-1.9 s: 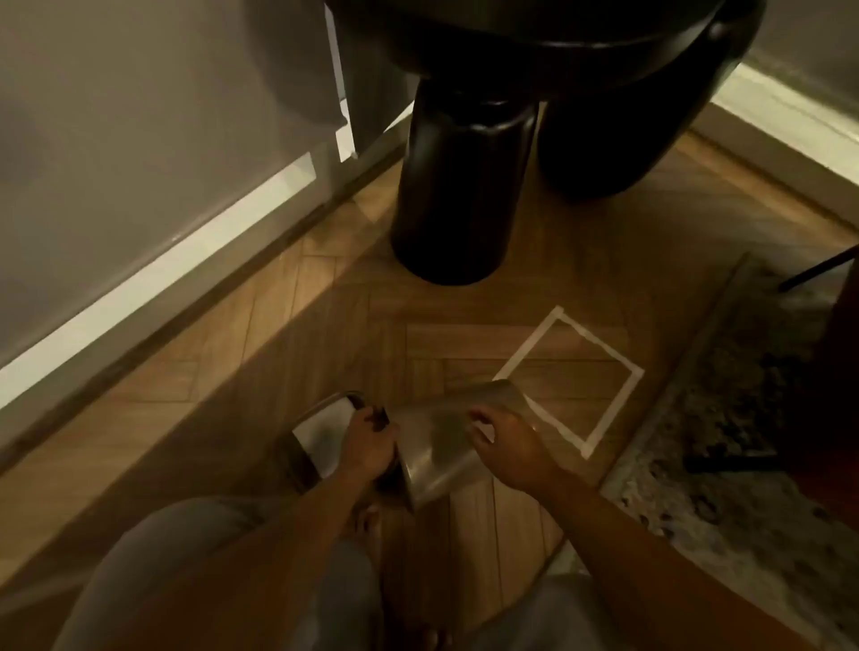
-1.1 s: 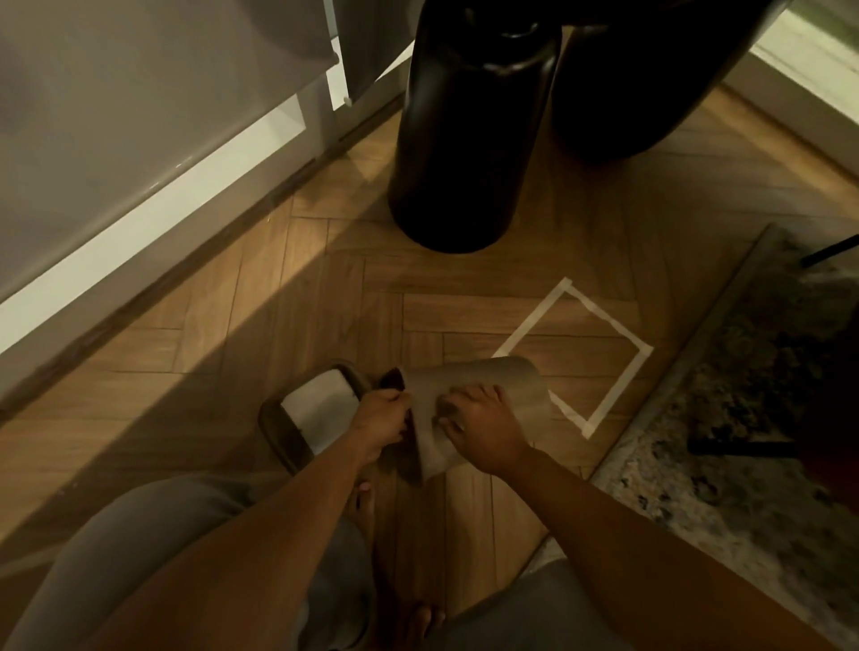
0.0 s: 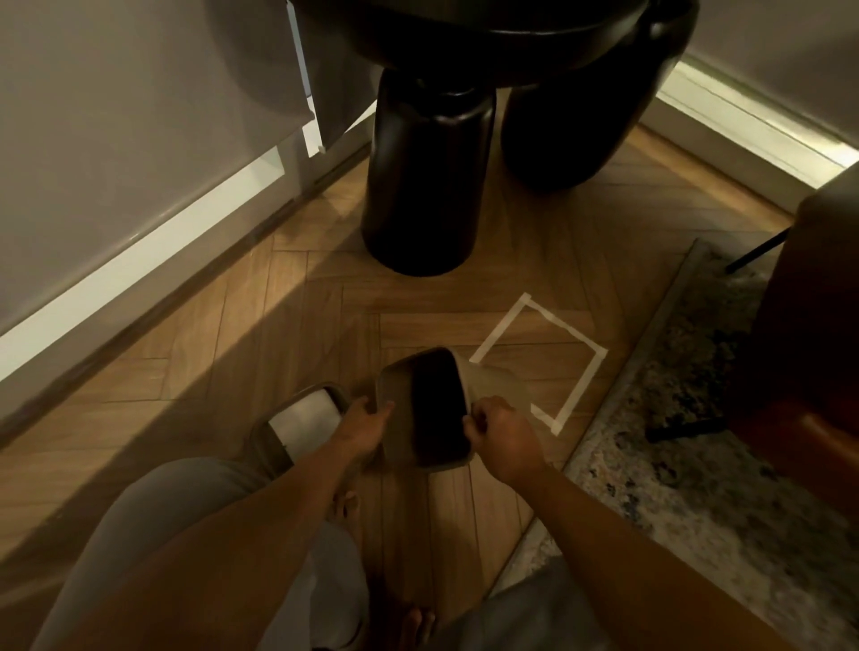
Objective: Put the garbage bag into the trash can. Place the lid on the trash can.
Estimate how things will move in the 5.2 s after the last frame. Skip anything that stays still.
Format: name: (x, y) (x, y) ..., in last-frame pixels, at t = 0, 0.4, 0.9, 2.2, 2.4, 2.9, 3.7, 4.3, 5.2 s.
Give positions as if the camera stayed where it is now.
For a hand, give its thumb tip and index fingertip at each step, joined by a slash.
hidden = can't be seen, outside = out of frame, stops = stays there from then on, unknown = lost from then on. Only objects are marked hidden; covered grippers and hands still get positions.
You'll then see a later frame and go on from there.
beige plastic trash can body: (443, 408) (442, 395) (492, 412) (520, 463) (500, 505) stops
beige trash can lid with white swing flap: (303, 428) (303, 428) (303, 428) (303, 428) (317, 441) (318, 435) (322, 438) (328, 396) (436, 378)
left hand: (391, 398)/(376, 402) (393, 399)/(391, 388) (450, 414)/(448, 369) (384, 410)/(361, 397) (330, 405)/(313, 393) (266, 416)/(254, 417) (268, 427)/(271, 428) (299, 369)/(293, 365) (401, 310)/(393, 291)
right hand: (467, 417)/(477, 428) (497, 417)/(495, 416) (522, 469)/(533, 453) (455, 431)/(472, 397) (398, 405)/(413, 372) (338, 387)/(350, 367) (322, 415)/(334, 397) (305, 420)/(322, 395) (493, 369)/(471, 372)

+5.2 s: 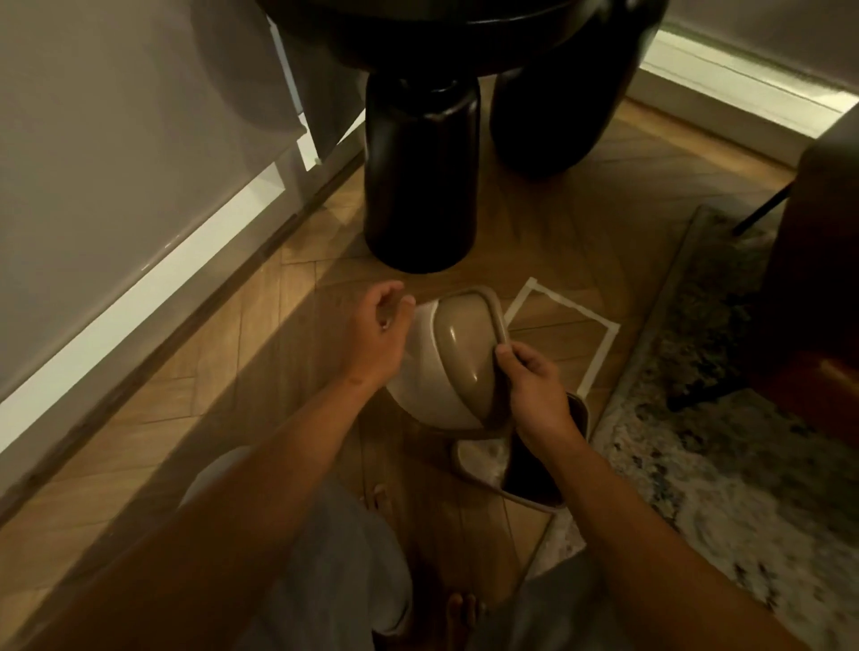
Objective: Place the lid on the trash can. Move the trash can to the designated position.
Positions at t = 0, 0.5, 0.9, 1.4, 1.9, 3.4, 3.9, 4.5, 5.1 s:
beige plastic trash can body: (519, 458) (519, 458) (519, 458) (519, 458) (519, 458) (517, 475) (518, 482) (518, 482) (518, 475)
beige trash can lid with white swing flap: (450, 362) (515, 369) (534, 418) (535, 434) (533, 434) (530, 423) (531, 427) stops
left hand: (408, 297)/(400, 282) (478, 327)/(469, 321) (520, 363)/(493, 366) (499, 389)/(479, 376) (507, 390)/(481, 372) (473, 467)/(469, 401) (461, 424)/(455, 411) (485, 421)/(452, 395) (505, 447)/(481, 386)
right hand: (502, 346)/(482, 350) (584, 363)/(578, 345) (604, 417)/(595, 406) (595, 414)/(578, 416) (583, 416)/(585, 412) (539, 508)/(578, 455) (586, 495)/(585, 472) (542, 501)/(590, 466) (532, 492)/(599, 449)

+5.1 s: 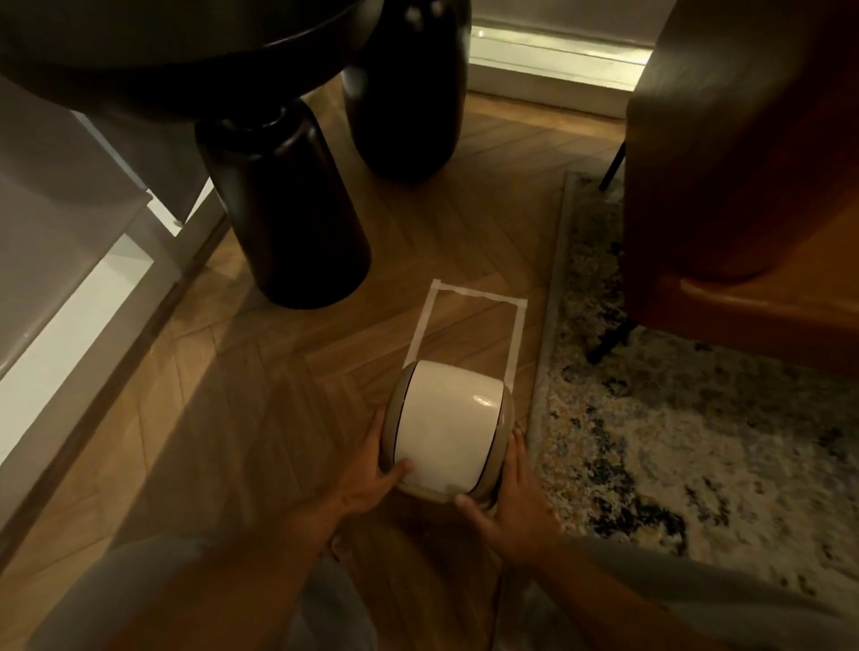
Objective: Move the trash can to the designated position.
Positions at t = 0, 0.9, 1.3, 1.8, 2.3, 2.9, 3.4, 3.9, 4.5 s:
beige plastic trash can body: (444, 479) (436, 393) (430, 342) (422, 298) (421, 293) (421, 291) (426, 285) (443, 290) (458, 298)
beige trash can lid with white swing flap: (448, 430) (438, 351) (432, 298) (425, 243) (423, 234) (424, 236) (431, 219) (448, 232) (462, 240)
left hand: (419, 457)/(389, 402) (410, 382)/(385, 350) (408, 315)/(387, 296) (407, 258)/(381, 238) (406, 252)/(379, 229) (389, 216)/(377, 204) (402, 213)/(387, 195) (424, 224)/(401, 204) (444, 233)/(418, 210)
right hand: (455, 493)/(512, 426) (447, 405)/(481, 353) (444, 337)/(481, 293) (441, 277)/(469, 238) (439, 265)/(465, 229) (446, 224)/(460, 203) (447, 229)/(475, 196) (462, 246)/(493, 203) (476, 256)/(507, 208)

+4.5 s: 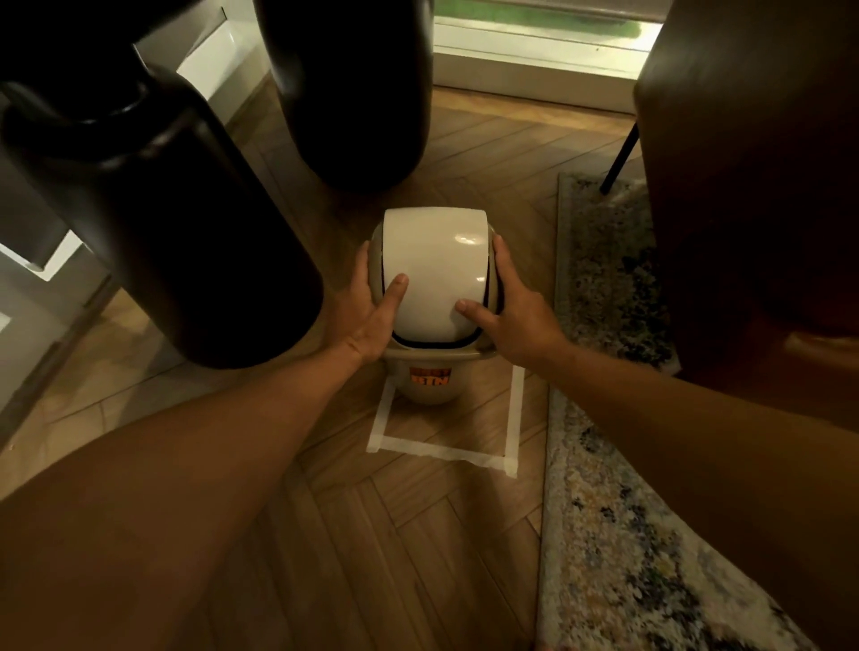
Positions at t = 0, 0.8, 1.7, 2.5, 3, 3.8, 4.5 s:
beige plastic trash can body: (434, 370) (474, 405) (467, 389) (461, 385) stops
beige trash can lid with white swing flap: (435, 279) (495, 313) (480, 299) stops
left hand: (406, 272)/(367, 236) (464, 300)/(429, 263) (446, 366)/(419, 300) (438, 361)/(413, 289) (434, 367)/(412, 291) (441, 367)/(395, 275) (434, 362)/(416, 255)
right hand: (458, 303)/(500, 229) (517, 343)/(569, 270) (507, 383)/(544, 303) (496, 371)/(534, 292) (505, 382)/(541, 302) (492, 375)/(556, 284) (493, 379)/(539, 276)

